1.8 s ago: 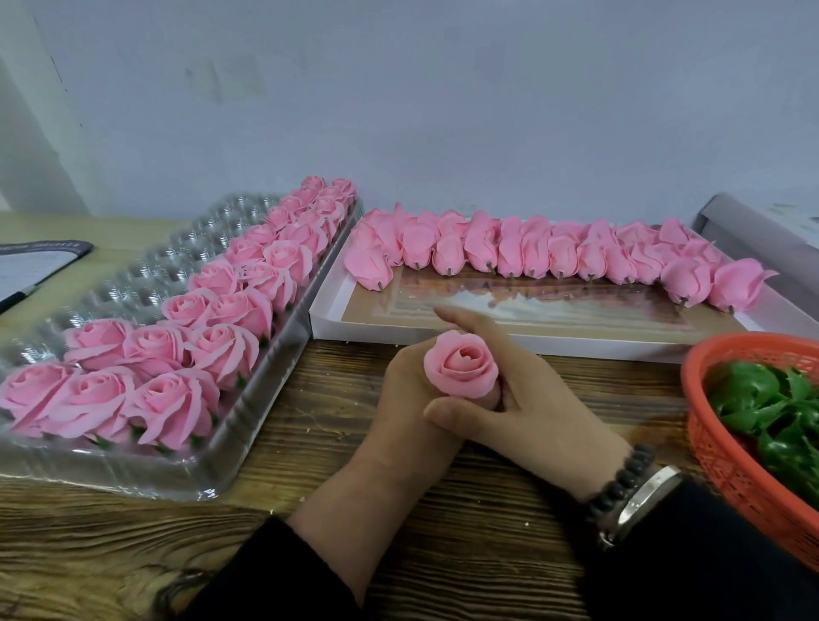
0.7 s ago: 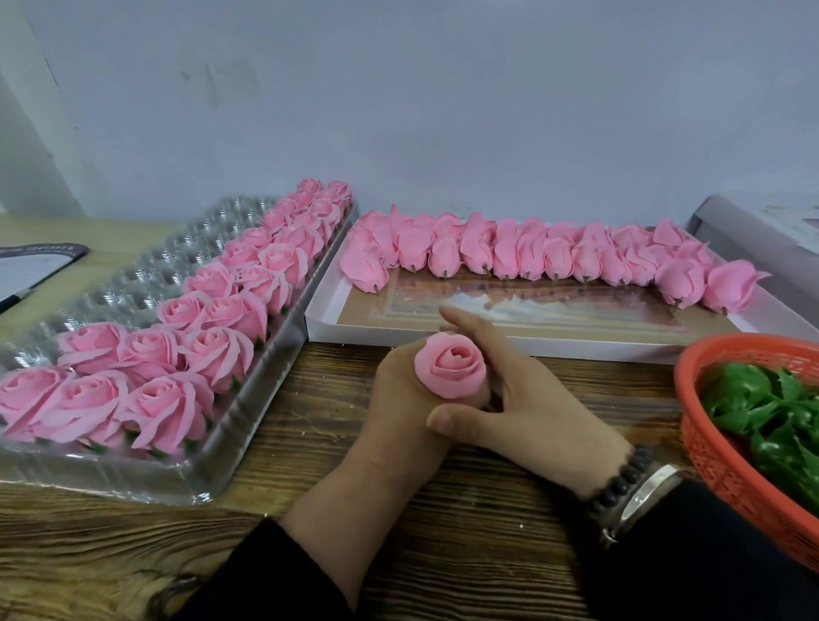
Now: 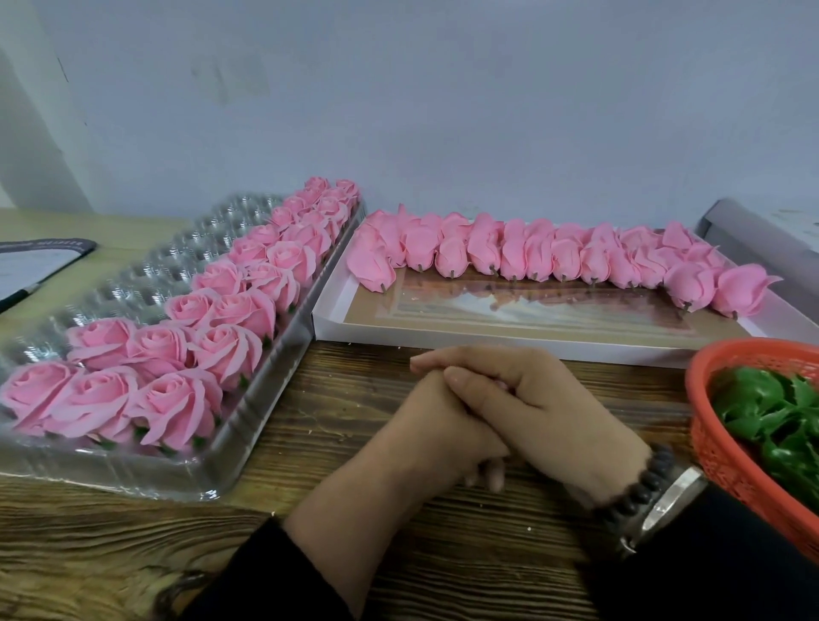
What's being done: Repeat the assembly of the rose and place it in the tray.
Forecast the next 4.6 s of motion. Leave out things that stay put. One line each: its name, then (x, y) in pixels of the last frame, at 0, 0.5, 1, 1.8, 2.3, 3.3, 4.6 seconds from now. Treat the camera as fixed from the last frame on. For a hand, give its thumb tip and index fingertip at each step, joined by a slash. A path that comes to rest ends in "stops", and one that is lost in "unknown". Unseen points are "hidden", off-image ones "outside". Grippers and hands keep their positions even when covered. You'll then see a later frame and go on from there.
pink rose: (476, 367) (492, 370) (480, 380) (477, 372) (475, 368) (492, 373) (503, 381)
left hand: (516, 417)/(512, 437) (510, 380)/(520, 383) (521, 405)/(529, 403) (497, 420)/(511, 420) (500, 368)/(508, 382) (510, 368)/(528, 379) (519, 392)/(536, 388)
right hand: (441, 371)/(407, 367) (455, 345)/(428, 302) (422, 413)/(419, 296) (433, 378)/(388, 376) (436, 373)/(428, 300) (441, 355)/(419, 316) (448, 360)/(406, 356)

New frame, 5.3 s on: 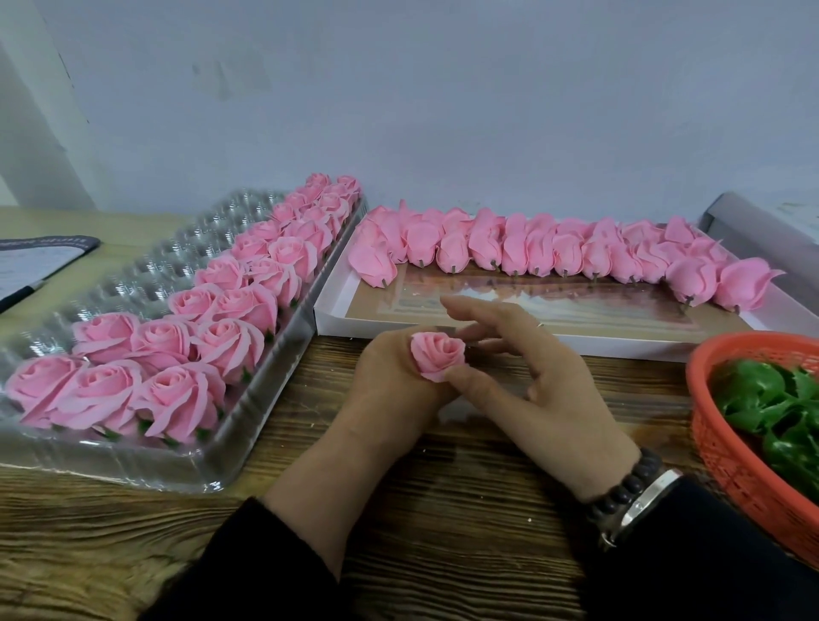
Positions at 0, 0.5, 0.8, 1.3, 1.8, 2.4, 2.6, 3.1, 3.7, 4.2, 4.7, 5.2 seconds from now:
pink rose: (436, 355) (446, 371) (452, 373) (468, 365) (477, 355) (474, 353) (471, 350) (138, 164) (151, 279) (157, 300) (148, 301) (148, 301)
pink rose: (372, 262) (372, 262) (372, 262) (372, 262) (372, 262) (372, 262) (372, 262) (372, 262) (372, 262) (372, 262) (372, 262) (387, 240)
left hand: (476, 364)/(472, 359) (481, 389)/(494, 371) (481, 404)/(490, 366) (502, 403)/(482, 297) (490, 370)/(493, 324) (486, 371)/(495, 325) (493, 365)/(495, 317) (179, 173)/(155, 117) (173, 298)/(168, 273) (160, 310)/(168, 305) (266, 175)/(276, 175) (414, 268)/(366, 223)
right hand: (442, 372)/(441, 297) (432, 379)/(411, 344) (432, 386)/(419, 359) (458, 376)/(449, 352) (455, 363)/(456, 346) (455, 361)/(475, 339) (485, 312)/(481, 330) (489, 316)/(478, 328) (481, 329)/(472, 332) (470, 340)/(467, 334) (468, 344)/(466, 335) (466, 348)/(465, 337)

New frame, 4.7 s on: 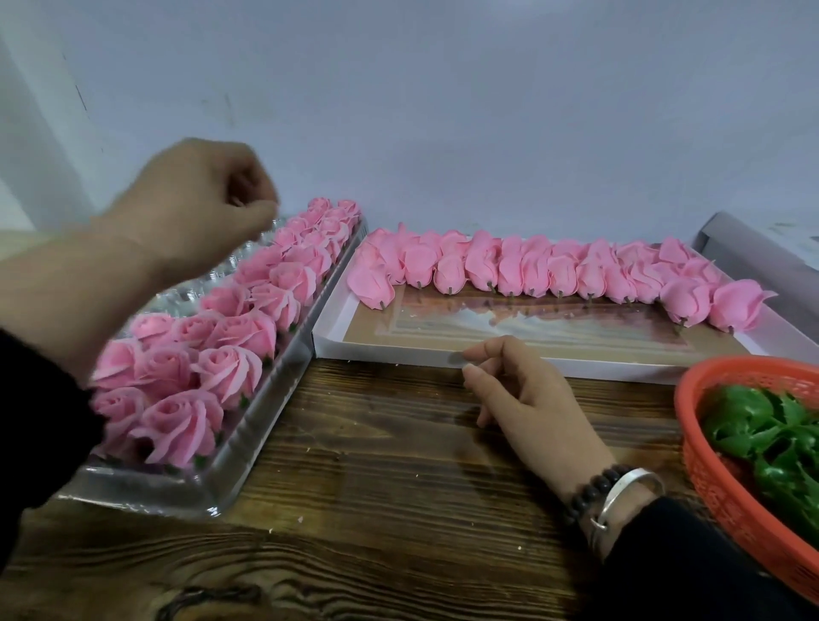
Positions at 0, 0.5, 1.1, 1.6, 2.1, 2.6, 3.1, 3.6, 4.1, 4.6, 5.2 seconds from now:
pink rose: (370, 286) (385, 263) (374, 264) (464, 345) (467, 367) (484, 378) (478, 397) (471, 391) (471, 409) (467, 384) (402, 357)
left hand: (266, 209)/(275, 210) (411, 290)/(365, 247) (393, 279)/(366, 255) (491, 361)/(475, 330) (482, 382)/(464, 299) (493, 415)/(477, 300) (499, 406)/(482, 372) (508, 409)/(503, 383) (514, 416)/(496, 368) (519, 400)/(501, 371) (475, 356)/(472, 356)
right hand: (461, 368)/(458, 360) (459, 372)/(458, 362) (459, 373)/(460, 362) (482, 345)/(468, 357) (463, 393)/(472, 345) (460, 394)/(470, 369) (452, 413)/(457, 391) (498, 357)/(479, 338) (473, 365)/(453, 392) (497, 348)/(473, 379) (432, 415)/(443, 375)

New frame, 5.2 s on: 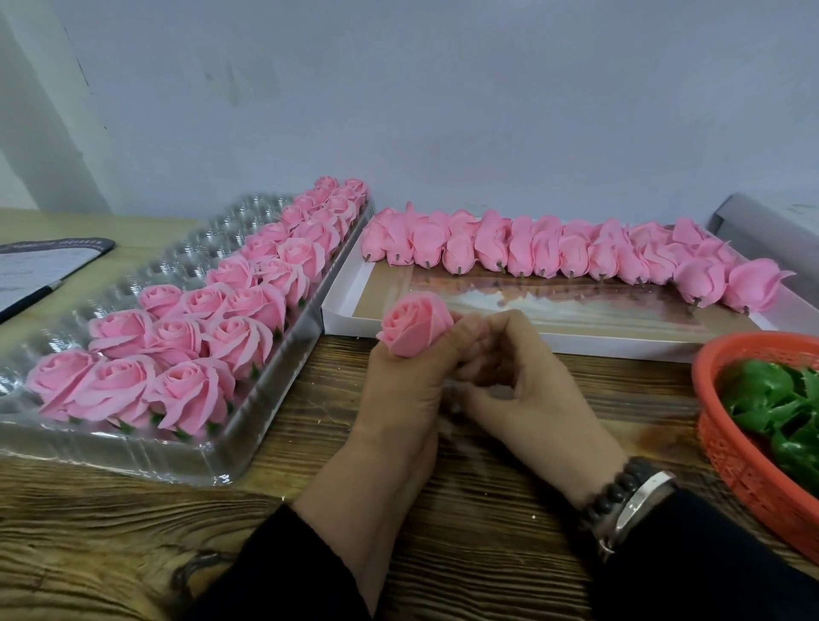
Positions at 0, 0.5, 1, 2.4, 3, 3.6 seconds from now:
pink rose: (416, 325) (424, 331) (429, 335) (406, 332) (427, 336) (459, 374)
left hand: (492, 324)/(487, 326) (491, 318)/(497, 330) (498, 325)/(484, 331) (470, 317)/(459, 324) (485, 320)/(493, 347) (485, 415)/(444, 279)
right hand: (444, 389)/(457, 346) (435, 382)/(442, 344) (441, 370)/(429, 369) (463, 371)/(477, 319) (438, 370)/(432, 385) (445, 399)/(423, 355)

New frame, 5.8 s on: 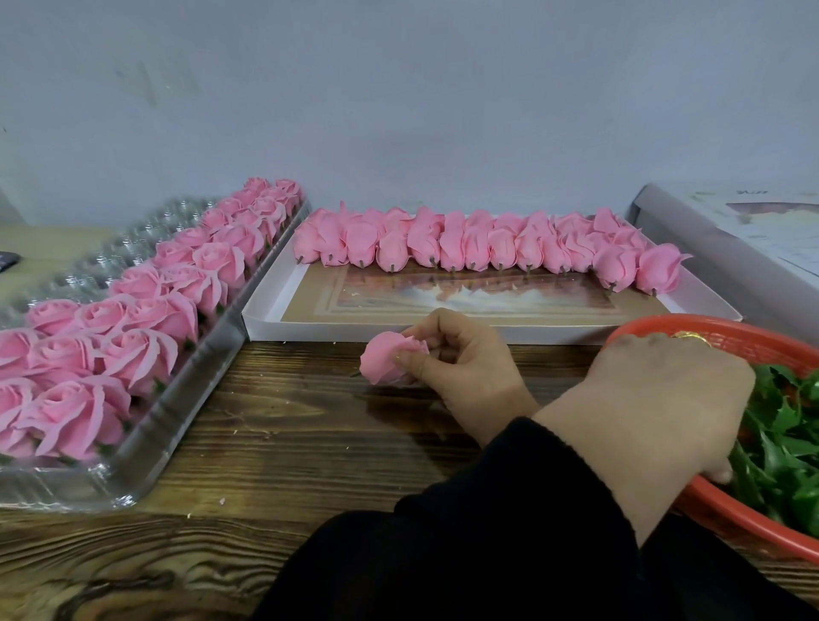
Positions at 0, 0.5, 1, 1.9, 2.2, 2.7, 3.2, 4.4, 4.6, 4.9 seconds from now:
pink rose: (392, 359) (396, 358) (401, 351) (396, 348) (397, 349) (391, 350) (395, 347) (395, 370) (348, 330) (327, 334)
green plastic calyx: hidden hidden (344, 330) (355, 358) (360, 359) (357, 351) (361, 349) hidden hidden (368, 351)
right hand: (389, 355)/(395, 343) (395, 356)/(400, 346) (401, 351)/(411, 345) (394, 354)/(400, 338) (388, 353)/(393, 339) (385, 362)/(382, 351) (386, 357)/(389, 349) (379, 364)/(366, 362) (403, 336)/(395, 287) (358, 387)/(372, 335)

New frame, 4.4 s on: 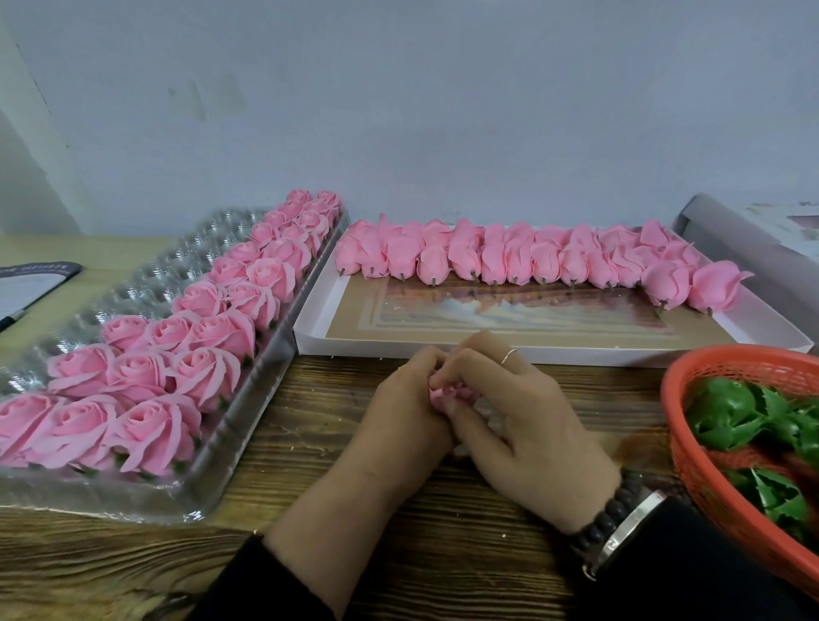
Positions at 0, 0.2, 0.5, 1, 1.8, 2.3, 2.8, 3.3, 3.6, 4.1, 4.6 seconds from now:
pink rose: (452, 394) (403, 352) (384, 356) (403, 358) (403, 347) (451, 384) (447, 388) (464, 388) (463, 388) (461, 386) (454, 394)
green plastic calyx: hidden hidden (426, 375) (446, 376) hidden hidden hidden hidden hidden hidden hidden
left hand: (469, 397)/(479, 380) (477, 361)/(470, 372) (443, 327)/(460, 323) (456, 332)/(482, 340) (460, 353)/(467, 355) (477, 408)/(479, 375) (476, 405)/(465, 366) (506, 408)/(497, 405) (502, 385)/(519, 375) (496, 392)/(500, 402) (489, 384)/(499, 390)
right hand: (438, 389)/(426, 387) (467, 364)/(459, 315) (415, 409)/(433, 361) (415, 399)/(423, 367) (436, 386)/(435, 363) (433, 391)/(426, 381) (429, 391)/(421, 387) (496, 326)/(462, 310) (440, 353)/(406, 350) (412, 416)/(406, 349) (461, 352)/(418, 332)

